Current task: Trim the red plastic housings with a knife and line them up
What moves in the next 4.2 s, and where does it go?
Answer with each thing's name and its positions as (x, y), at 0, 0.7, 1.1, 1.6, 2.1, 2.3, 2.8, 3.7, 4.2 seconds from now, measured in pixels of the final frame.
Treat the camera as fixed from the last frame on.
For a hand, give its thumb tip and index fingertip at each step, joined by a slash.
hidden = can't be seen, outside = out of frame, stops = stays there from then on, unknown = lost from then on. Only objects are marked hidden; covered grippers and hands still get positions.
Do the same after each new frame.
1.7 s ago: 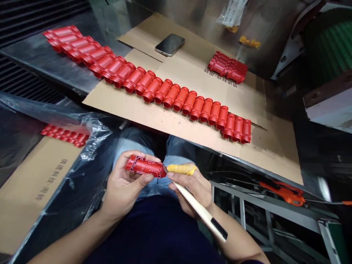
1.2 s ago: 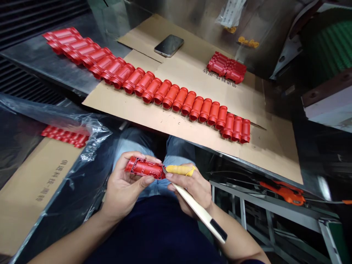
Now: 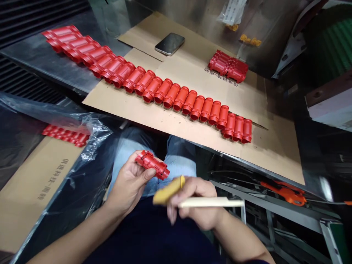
cream utility knife: (206, 202) (195, 216) (196, 213) (214, 187) (202, 210) (202, 211) (223, 181) (217, 165) (260, 145)
red plastic housing: (153, 165) (146, 173) (146, 172) (152, 169) (148, 174) (148, 173) (151, 171) (190, 165) (266, 132)
left hand: (158, 166)/(151, 158) (159, 177)/(143, 167) (158, 176)/(142, 164) (159, 174)/(149, 158) (162, 177)/(147, 164) (161, 177)/(147, 165) (161, 175)/(149, 160) (170, 182)/(166, 141) (222, 88)/(216, 84)
right hand: (181, 213)/(170, 204) (171, 184)/(167, 173) (171, 184)/(166, 174) (190, 170)/(190, 164) (176, 185)/(171, 177) (176, 184)/(171, 177) (196, 162)/(194, 158) (200, 173)/(188, 169) (259, 142)/(252, 140)

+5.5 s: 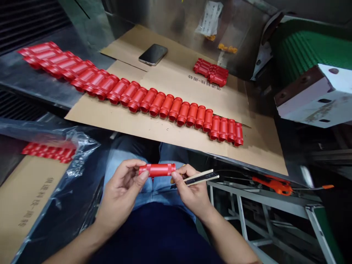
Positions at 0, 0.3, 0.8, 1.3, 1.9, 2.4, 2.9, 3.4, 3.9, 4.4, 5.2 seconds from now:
cream utility knife: (197, 179) (193, 193) (193, 171) (189, 175) (188, 210) (188, 210) (192, 210) (191, 210) (209, 190) (188, 216) (202, 194)
red plastic housing: (157, 170) (158, 174) (149, 168) (150, 165) (148, 168) (148, 169) (148, 169) (146, 168) (144, 166) (139, 167) (140, 167)
right hand: (172, 173)/(172, 181) (166, 186)/(168, 192) (179, 164)/(178, 174) (164, 174)/(167, 183) (163, 198)/(156, 189) (162, 199)/(154, 190) (163, 201)/(157, 192) (162, 200)/(155, 192) (185, 180)/(181, 172) (162, 199)/(153, 186) (182, 177)/(179, 168)

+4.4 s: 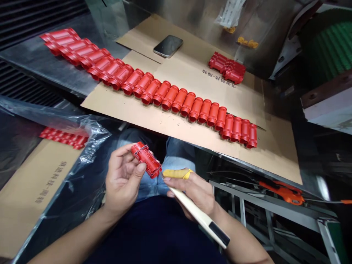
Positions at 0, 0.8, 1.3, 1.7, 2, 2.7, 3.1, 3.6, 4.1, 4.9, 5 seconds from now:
cream utility knife: (198, 214) (213, 194) (189, 206) (189, 204) (190, 205) (191, 207) (188, 207) (214, 165) (206, 196) (202, 200) (203, 200)
red plastic housing: (146, 160) (148, 160) (152, 167) (153, 166) (153, 167) (153, 168) (153, 167) (160, 178) (149, 163) (147, 165) (146, 165)
left hand: (147, 162)/(134, 146) (146, 161)/(137, 149) (158, 174)/(149, 163) (157, 172)/(150, 162) (158, 174)/(151, 164) (158, 174)/(151, 164) (159, 172)/(151, 165) (157, 168)/(163, 157) (156, 164)/(154, 156) (153, 167)/(152, 159) (151, 167)/(151, 159)
right hand: (171, 194)/(164, 180) (192, 174)/(190, 164) (164, 183)/(160, 172) (165, 183)/(160, 172) (165, 183)/(161, 173) (165, 186)/(162, 174) (166, 185)/(161, 174) (185, 161)/(183, 160) (180, 175)/(177, 166) (174, 185)/(170, 175) (175, 185)/(170, 175)

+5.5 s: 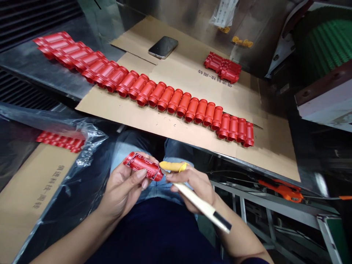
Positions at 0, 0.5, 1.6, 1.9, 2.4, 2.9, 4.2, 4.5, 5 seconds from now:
cream utility knife: (200, 205) (201, 185) (198, 208) (202, 212) (205, 192) (193, 217) (199, 199) (198, 201) (198, 205)
red plastic housing: (144, 166) (150, 166) (148, 168) (151, 170) (151, 167) (153, 166) (159, 176) stops
left hand: (147, 167)/(147, 157) (153, 169)/(146, 148) (147, 165)/(150, 145) (150, 167)/(155, 148) (149, 164)/(155, 144) (151, 162)/(157, 145) (160, 174)/(157, 162) (159, 176)/(157, 163) (159, 176)/(154, 163)
right hand: (170, 188)/(166, 181) (173, 178)/(171, 172) (169, 193)/(159, 183) (171, 197)/(161, 190) (178, 174)/(174, 168) (163, 199)/(155, 191) (173, 178)/(166, 171) (172, 179)/(166, 171) (171, 181)/(165, 174)

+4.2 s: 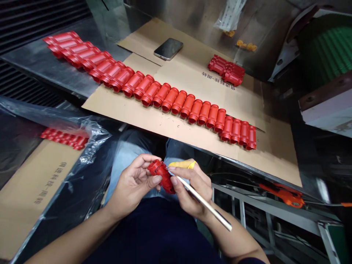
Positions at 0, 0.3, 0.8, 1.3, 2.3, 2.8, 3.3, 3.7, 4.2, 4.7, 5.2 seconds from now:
cream utility knife: (201, 200) (200, 202) (201, 206) (208, 191) (209, 189) (206, 196) (206, 200) (186, 219) (199, 169) (230, 185) (238, 180)
red plastic housing: (162, 176) (161, 177) (159, 176) (161, 181) (161, 182) (160, 179) (160, 179) (153, 173) (158, 174) (160, 168) (173, 67)
left hand: (163, 174)/(160, 162) (162, 175)/(159, 163) (162, 176)/(157, 163) (160, 178)/(161, 161) (160, 179)/(160, 163) (159, 177)/(158, 159) (162, 177)/(159, 160) (163, 179)/(154, 164) (153, 167)/(158, 153) (156, 161)/(159, 149) (184, 66)/(178, 61)
right hand: (175, 178)/(170, 171) (175, 179)/(169, 171) (174, 181)/(169, 174) (179, 176)/(174, 173) (178, 175)/(173, 174) (176, 179)/(171, 172) (176, 180)/(171, 174) (166, 187)/(161, 177) (192, 170)/(183, 170) (200, 166)/(195, 168) (212, 160)/(207, 168)

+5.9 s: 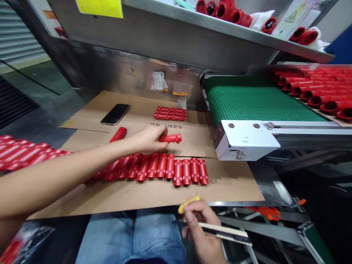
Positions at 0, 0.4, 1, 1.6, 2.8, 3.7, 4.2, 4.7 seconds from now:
cream utility knife: (219, 231) (172, 216) (159, 261) (165, 262) outside outside outside hidden
red plastic housing: (171, 138) (124, 223) (111, 252) (100, 249) (95, 257) (92, 259) (93, 258) (94, 257)
left hand: (167, 147)/(165, 143) (118, 229)/(124, 220) outside/(89, 253) (80, 254)/(88, 231) (74, 257)/(85, 238) (71, 259)/(83, 238) (72, 258)/(85, 238) (77, 253)/(91, 235)
right hand: (187, 211)/(183, 214) (141, 210)/(145, 214) (121, 258)/(129, 263) (127, 260)/(128, 263) outside outside outside unknown

